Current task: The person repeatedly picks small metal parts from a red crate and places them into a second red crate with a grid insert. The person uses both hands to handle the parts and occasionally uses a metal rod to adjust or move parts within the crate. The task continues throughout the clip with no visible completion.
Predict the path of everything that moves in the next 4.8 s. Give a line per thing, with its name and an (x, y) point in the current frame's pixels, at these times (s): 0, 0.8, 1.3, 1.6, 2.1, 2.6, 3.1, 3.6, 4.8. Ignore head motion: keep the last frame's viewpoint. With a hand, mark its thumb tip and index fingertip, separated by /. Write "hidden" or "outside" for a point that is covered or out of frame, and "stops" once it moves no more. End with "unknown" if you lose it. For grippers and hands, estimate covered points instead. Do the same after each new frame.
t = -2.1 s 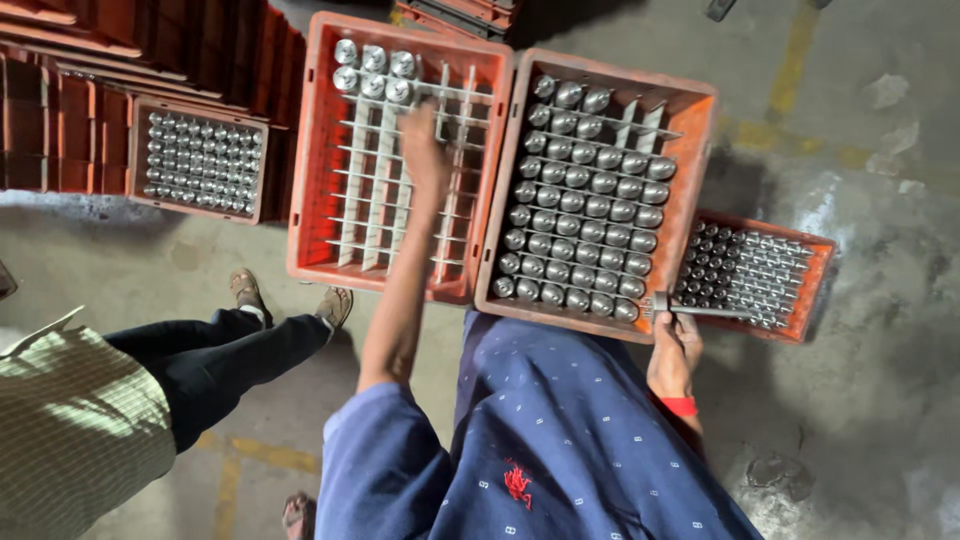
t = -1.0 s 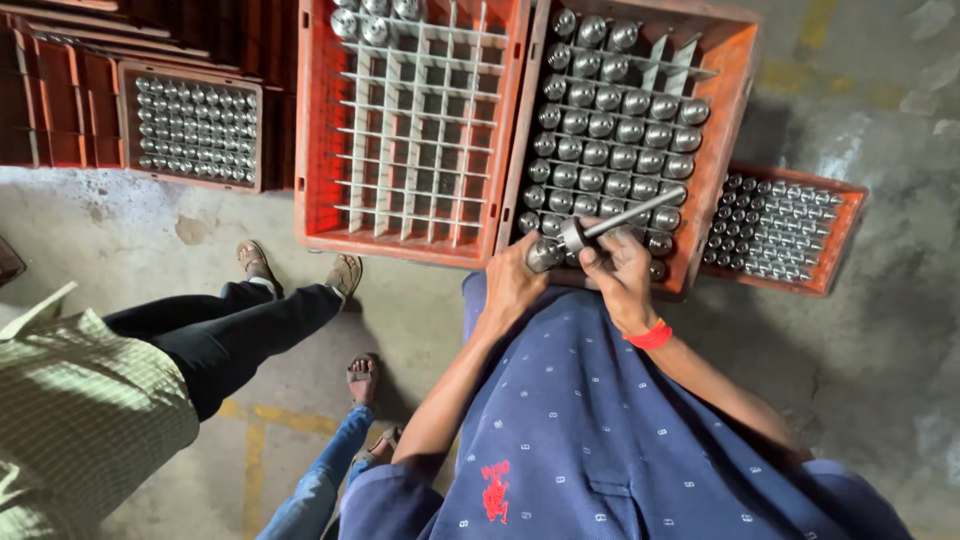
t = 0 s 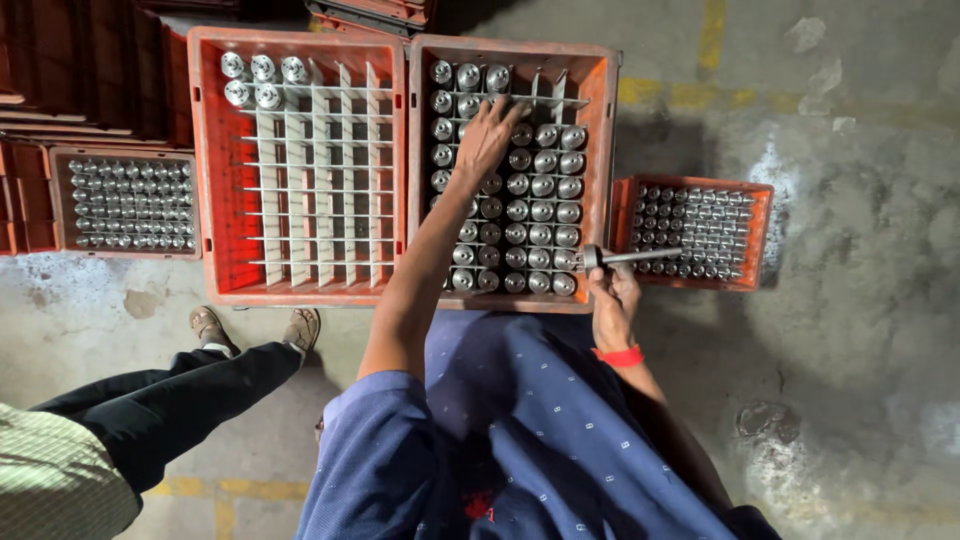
metal rod gauge with round head: (621, 256) (619, 271) (553, 242) (536, 267) (646, 227) (649, 276) (650, 270) (635, 290) (631, 239)
shiny cylindrical metal part: (267, 94) (281, 101) (431, 243) (489, 294) (496, 152) (526, 81) stops
shiny cylindrical metal part: (237, 91) (237, 91) (237, 91) (237, 91) (237, 91) (237, 91) (237, 91) (247, 98) (511, 225)
left hand: (509, 119)/(536, 81) (333, 99)/(296, 77) (474, 241)/(455, 243) (518, 314)/(512, 286) (514, 170)/(484, 132) (509, 122)/(490, 96) (344, 138)/(280, 103) (293, 106)/(273, 94) (534, 242)/(511, 199)
right hand: (592, 266)/(597, 246) (595, 285)/(601, 265) (531, 268)/(533, 243) (521, 298)/(515, 267) (618, 241)/(626, 218) (623, 284)/(630, 265) (628, 283)/(629, 263) (613, 301)/(614, 285) (605, 257)/(607, 237)

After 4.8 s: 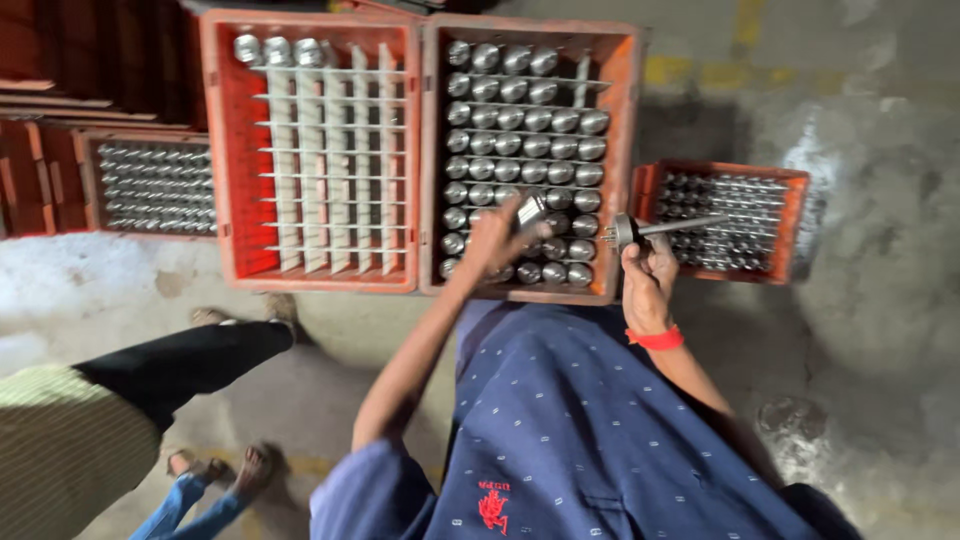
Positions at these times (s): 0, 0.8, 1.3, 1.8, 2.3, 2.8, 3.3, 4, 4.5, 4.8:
metal rod gauge with round head: (654, 228) (698, 282) (663, 334) (612, 286) (604, 284) (669, 258) (673, 273) (641, 302) (576, 247) (570, 263)
shiny cylindrical metal part: (528, 213) (570, 93) stops
shiny cylindrical metal part: (307, 52) (307, 52) (329, 51) (446, 223) (533, 304) (560, 228) (599, 94) stops
shiny cylindrical metal part: (278, 51) (278, 51) (278, 51) (278, 51) (278, 51) (278, 51) (278, 51) (302, 59) (458, 244) (514, 286)
left hand: (553, 229)/(530, 185) (386, 84)/(324, 42) (385, 39)/(362, 28) (516, 227)/(494, 219) (550, 316)/(549, 287) (573, 248)/(563, 211) (565, 141)/(573, 96) (358, 68)/(320, 38) (498, 254)/(488, 224) (534, 299)/(529, 277)
right hand: (626, 246)/(628, 225) (745, 294)/(690, 276) (704, 363)/(634, 322) (574, 316)/(575, 268) (568, 314)/(567, 267) (623, 279)/(636, 236) (647, 291)/(644, 256) (607, 322)/(619, 285) (550, 285)/(553, 238) (546, 296)/(547, 249)

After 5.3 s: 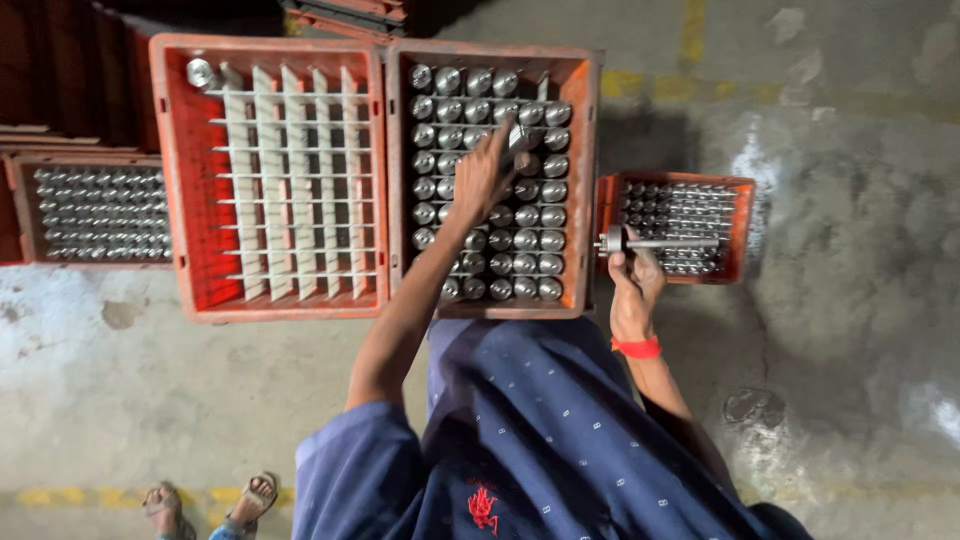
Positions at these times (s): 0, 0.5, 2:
metal rod gauge with round head: (645, 243) (640, 283) (537, 276)
shiny cylindrical metal part: (518, 141) (541, 86) (541, 86)
shiny cylindrical metal part: (201, 72) (201, 72) (495, 306)
left hand: (526, 161)/(507, 109) (423, 135)/(420, 108) (511, 319)/(502, 291)
right hand: (612, 255)/(624, 229) (613, 295)/(619, 271) (522, 310)/(518, 272)

